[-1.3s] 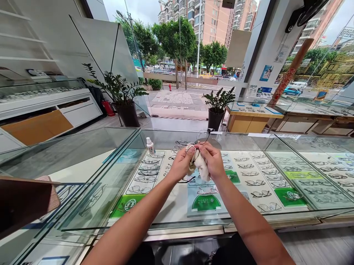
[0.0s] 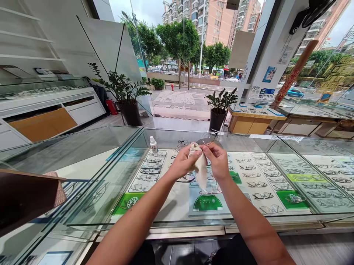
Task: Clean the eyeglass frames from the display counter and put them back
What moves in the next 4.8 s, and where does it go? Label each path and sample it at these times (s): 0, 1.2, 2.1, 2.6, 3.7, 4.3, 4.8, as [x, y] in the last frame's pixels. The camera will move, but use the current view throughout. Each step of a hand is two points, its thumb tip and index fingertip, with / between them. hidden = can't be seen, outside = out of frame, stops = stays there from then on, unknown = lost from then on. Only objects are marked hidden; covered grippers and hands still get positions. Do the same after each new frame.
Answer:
thin dark-rimmed eyeglasses: [205, 143] [202, 139] [199, 146] [196, 141] stops
beige cleaning cloth: [199, 162] [175, 141] [174, 144] [173, 146] [177, 148] stops
left hand: [201, 151]/[202, 153] [180, 138]/[180, 136] [199, 152]/[190, 137] [193, 143]/[180, 135] [194, 144]/[183, 137] stops
right hand: [204, 147]/[201, 150] [214, 142]/[211, 147] [214, 145]/[209, 145] [206, 147]/[214, 138] stops

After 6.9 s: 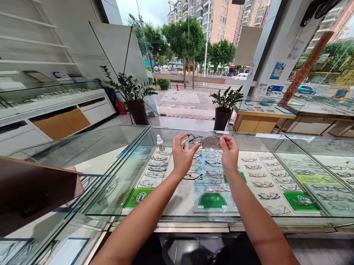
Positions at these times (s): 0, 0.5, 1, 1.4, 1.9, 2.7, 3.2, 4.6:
thin dark-rimmed eyeglasses: [202, 141] [201, 140] [199, 140] [200, 141] [203, 148] [201, 141] [194, 154] [185, 189]
beige cleaning cloth: [185, 144] [183, 144] [183, 142] [183, 142] [190, 147] [192, 149] [187, 153] hidden
left hand: [199, 144]/[188, 135] [198, 142]/[186, 132] [197, 141]/[187, 132] [197, 143]/[189, 133] [201, 150]/[197, 139] [204, 146]/[203, 149] [194, 158]/[192, 161] [181, 169]/[181, 168]
right hand: [221, 138]/[220, 139] [220, 139]/[220, 139] [218, 139]/[218, 139] [215, 142]/[214, 142] [207, 149]/[207, 151] [204, 149]/[201, 146] [219, 142]/[226, 155] [221, 142]/[228, 155]

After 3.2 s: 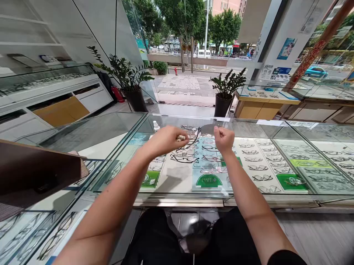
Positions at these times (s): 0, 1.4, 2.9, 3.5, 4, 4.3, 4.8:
thin dark-rimmed eyeglasses: [189, 139] [182, 172] stops
thin black round eyeglasses: [185, 159] [185, 159] [198, 128] [194, 127] [199, 125] [198, 126] [196, 128]
beige cleaning cloth: [181, 137] hidden [144, 155] stops
left hand: [188, 142]/[186, 145] [177, 154]/[178, 152] [197, 129]/[195, 132] [193, 130]/[193, 131] stops
right hand: [214, 127]/[221, 140] [216, 127]/[223, 139] [201, 131]/[200, 132] [202, 130]/[202, 133] [208, 129]/[207, 124] [200, 135]/[197, 128] [199, 134]/[198, 132]

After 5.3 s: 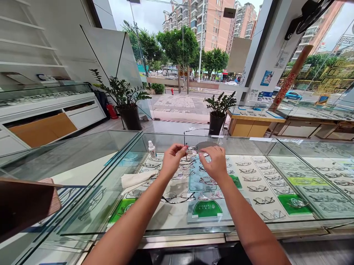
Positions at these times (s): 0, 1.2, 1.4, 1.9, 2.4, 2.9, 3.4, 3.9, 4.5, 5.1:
thin black round eyeglasses: [189, 148] [208, 148] [209, 148] [210, 149] [203, 152] [194, 154] [201, 150] stops
small white spray bottle: [152, 149] [152, 149] [152, 150] [162, 142] [176, 154] [182, 155] [188, 159] [188, 160] [159, 145] [159, 149]
left hand: [187, 147]/[185, 149] [162, 146]/[145, 139] [160, 151]/[152, 146] [169, 141]/[163, 141] [171, 141]/[179, 160] [186, 150]/[185, 161] [194, 158]/[186, 165] [195, 161]/[188, 166] [164, 148]/[162, 147] [167, 154]/[157, 146]
right hand: [200, 154]/[199, 154] [200, 153]/[200, 155] [201, 152]/[200, 155] [202, 151]/[201, 154] [197, 155]/[196, 158] [191, 160]/[191, 164] [197, 155]/[197, 159] [198, 154]/[197, 157] stops

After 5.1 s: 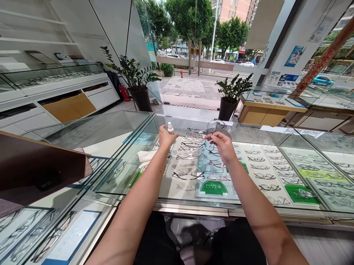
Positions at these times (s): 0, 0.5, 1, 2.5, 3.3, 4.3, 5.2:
thin black round eyeglasses: [213, 134] [216, 133] [217, 133] [206, 136] stops
beige cleaning cloth: [146, 157] [160, 152] [165, 147] [200, 136] [202, 137] [203, 138] [205, 138]
left hand: [177, 135]/[167, 127] [169, 153]/[164, 147] [163, 135]/[161, 139] [201, 130]/[197, 128] [200, 130]/[200, 134] [199, 129]/[201, 138] [201, 130]/[202, 138]
right hand: [212, 136]/[210, 139] [214, 135]/[212, 137] [214, 135]/[212, 137] [205, 140]/[204, 145] [204, 143]/[202, 148] [204, 144]/[202, 146] [203, 145]/[201, 144]

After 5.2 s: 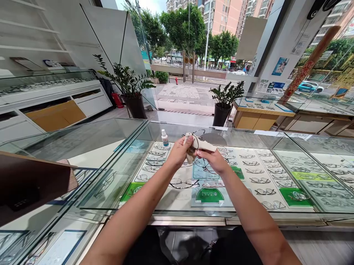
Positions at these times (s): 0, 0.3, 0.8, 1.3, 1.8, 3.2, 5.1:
thin black round eyeglasses: [197, 144] [201, 143] [211, 137] [205, 141] [206, 140] [206, 141] [214, 138]
beige cleaning cloth: [198, 146] [197, 145] [198, 148] [200, 154] [204, 155] [202, 155] hidden
left hand: [195, 137]/[196, 145] [189, 133]/[195, 137] [196, 138]/[201, 146] [206, 149]/[208, 146] stops
right hand: [197, 152]/[195, 151] [202, 148]/[200, 150] [213, 139]/[209, 139] [208, 141]/[205, 141] [205, 144]/[203, 143] [207, 142]/[207, 143] [214, 139]/[214, 141]

